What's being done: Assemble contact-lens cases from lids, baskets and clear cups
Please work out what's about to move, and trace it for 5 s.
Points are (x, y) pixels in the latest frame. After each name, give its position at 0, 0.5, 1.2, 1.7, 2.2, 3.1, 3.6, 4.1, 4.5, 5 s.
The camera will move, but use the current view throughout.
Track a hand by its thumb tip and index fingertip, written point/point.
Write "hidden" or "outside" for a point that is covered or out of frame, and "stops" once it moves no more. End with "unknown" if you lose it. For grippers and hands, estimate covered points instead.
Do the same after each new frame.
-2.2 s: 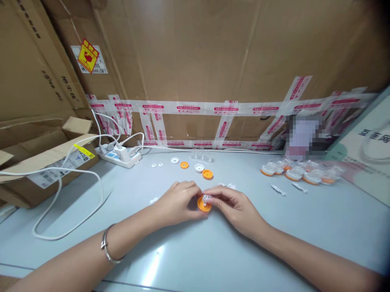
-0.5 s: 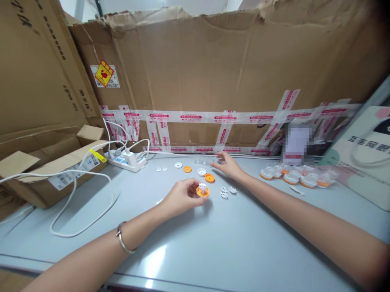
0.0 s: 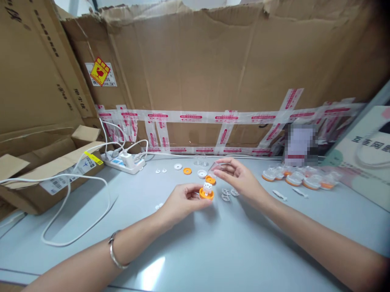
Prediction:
orange case lid: (207, 195) (207, 196) (205, 197) (206, 196) (205, 193) (259, 174) stops
clear plastic cup: (216, 170) (214, 185) (213, 189) (213, 188) (213, 190) hidden hidden hidden hidden hidden
small white round insert: (158, 171) (158, 171) (158, 171) (158, 171) (158, 171) (158, 171) (159, 169) (210, 196) (212, 214) (212, 214)
left hand: (213, 201)/(213, 192) (214, 202)/(211, 188) (214, 203)/(208, 195) (215, 201)/(208, 195) (218, 209)/(207, 188) (162, 156)/(164, 153) (162, 171)/(164, 168) (207, 195)/(213, 196) (203, 189)/(204, 184) (178, 173)/(180, 175)
right hand: (216, 170)/(217, 162) (214, 192)/(209, 179) (211, 196)/(212, 187) (211, 193)/(216, 178) (210, 193)/(209, 182) (257, 173)/(255, 169) (254, 158)/(251, 154) (245, 163)/(241, 161) (239, 170)/(234, 167) (237, 173)/(231, 171)

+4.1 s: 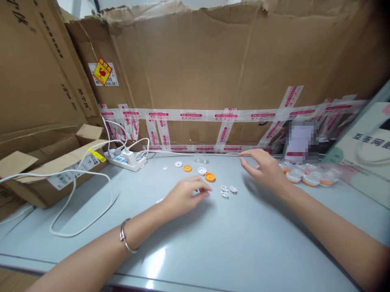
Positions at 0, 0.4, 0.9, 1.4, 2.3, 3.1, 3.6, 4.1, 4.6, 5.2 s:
small white round insert: (207, 191) (209, 209) (209, 209) hidden hidden hidden hidden hidden hidden hidden
white round cap: (178, 164) (178, 164) (179, 167) (212, 205) (209, 208) stops
tiny white gear: hidden hidden hidden hidden (165, 202) (166, 195) (156, 181) (161, 183) (205, 200) (205, 201)
left hand: (205, 190)/(210, 191) (201, 185)/(202, 181) (177, 170)/(180, 172) (206, 204)/(210, 210) (164, 203)/(164, 200) (164, 200)/(164, 197) (156, 185)/(155, 184) (160, 184)/(159, 187) (206, 200)/(206, 202) (207, 204)/(206, 206)
right hand: (242, 160)/(238, 157) (236, 166)/(231, 164) (234, 170)/(228, 167) (231, 172)/(226, 170) (225, 181)/(220, 180) (210, 214)/(207, 203) (209, 207)/(207, 197) (210, 213)/(207, 198) (207, 212)/(206, 202) (207, 214)/(206, 203)

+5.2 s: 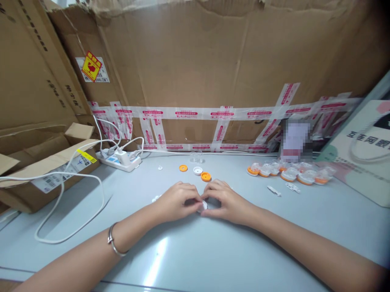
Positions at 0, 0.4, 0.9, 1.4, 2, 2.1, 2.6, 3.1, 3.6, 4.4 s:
white round cap: (203, 207) (203, 207) (202, 198) (202, 200) (200, 200) (201, 200) (200, 197) (201, 198) stops
tiny white gear: hidden hidden hidden hidden hidden hidden hidden (157, 198) (166, 193) (198, 198)
left hand: (202, 205)/(202, 208) (201, 207)/(202, 207) (193, 203)/(199, 204) (194, 202)/(201, 202) (193, 204)/(203, 204) (192, 205)/(203, 205) (179, 190)/(185, 192) (153, 204)/(154, 198) (158, 196)/(160, 199) (192, 206)/(199, 209)
right hand: (202, 216)/(201, 204) (201, 216)/(202, 206) (203, 206)/(198, 198) (203, 205)/(200, 198) (202, 205)/(200, 203) (202, 205)/(200, 205) (203, 204)/(202, 203) (206, 204)/(203, 198) (205, 204)/(200, 197) (204, 207)/(200, 200)

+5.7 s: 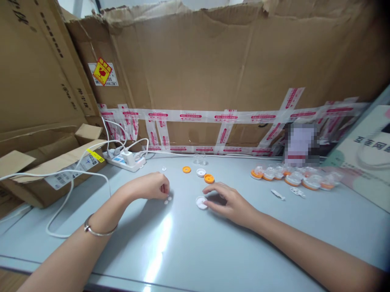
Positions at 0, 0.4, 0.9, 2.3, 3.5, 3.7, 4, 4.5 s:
tiny white gear: (168, 195) (205, 193) (208, 197) (207, 201) hidden hidden hidden hidden
orange case lid: (209, 178) (209, 178) (209, 178) (209, 178) (211, 187) (208, 193) (207, 193) (199, 194)
left hand: (164, 195)/(165, 197) (202, 193)/(204, 196) (195, 204)/(200, 205) (194, 207)/(203, 208) (197, 187)/(203, 186) (201, 186)/(207, 186) (204, 191)/(205, 190) (200, 193)/(198, 194)
right hand: (207, 202)/(205, 195) (208, 198)/(202, 192) (211, 196)/(207, 198) (212, 206)/(208, 208) (215, 184)/(215, 186) (214, 189)/(214, 191) (213, 192)/(211, 191) (209, 214)/(206, 192)

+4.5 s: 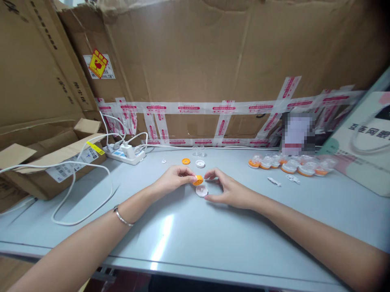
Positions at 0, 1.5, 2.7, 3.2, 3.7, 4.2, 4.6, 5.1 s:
orange case lid: (197, 180) (205, 189) stops
white basket stem: (274, 181) (274, 181) (274, 181) (275, 181) (257, 177) (207, 172) (199, 167) (200, 169)
white perforated lens basket: hidden (231, 179) (231, 179) (231, 179) (231, 179) (231, 179) (231, 179) (229, 167)
left hand: (198, 179)/(197, 181) (201, 191)/(203, 197) (201, 195)/(205, 198) (202, 186)/(207, 187) (199, 181)/(204, 182) (209, 178)/(208, 171) (202, 171)/(201, 168) (203, 174)/(201, 171)
right hand: (207, 198)/(205, 179) (203, 198)/(206, 185) (208, 197)/(205, 184) (274, 179)/(279, 175) (263, 181)/(261, 177) (208, 178)/(215, 173) (221, 169)/(224, 171) (226, 169)/(226, 170)

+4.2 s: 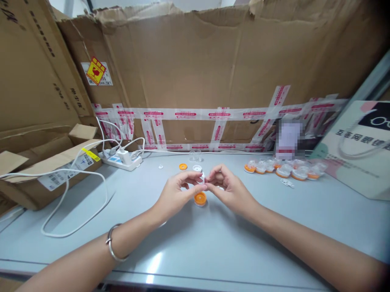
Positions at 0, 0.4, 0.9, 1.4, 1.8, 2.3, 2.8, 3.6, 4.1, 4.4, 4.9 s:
white basket stem: (203, 178) (195, 173) (196, 176) (209, 193) (204, 188) (204, 187) (201, 183) (200, 184) (200, 184) (202, 185) (196, 173)
white perforated lens basket: (227, 185) (227, 185) (225, 173) (208, 174) (206, 178) (206, 182) stops
left hand: (205, 185)/(204, 178) (198, 178)/(197, 175) (199, 181)/(198, 177) (207, 200)/(213, 191) (203, 194)/(211, 186) (202, 193)/(208, 185) (202, 187)/(206, 181) (200, 188)/(205, 184) (203, 190)/(208, 182) (206, 192)/(210, 178) (199, 182)/(198, 170)
right hand: (204, 185)/(211, 180) (217, 176)/(220, 177) (222, 175)/(222, 176) (208, 175)/(206, 176) (211, 175)/(207, 173) (207, 181)/(204, 173) (206, 183)/(202, 174) (203, 185)/(203, 182) (204, 182)/(204, 180) (207, 182)/(207, 176) (214, 169)/(213, 168)

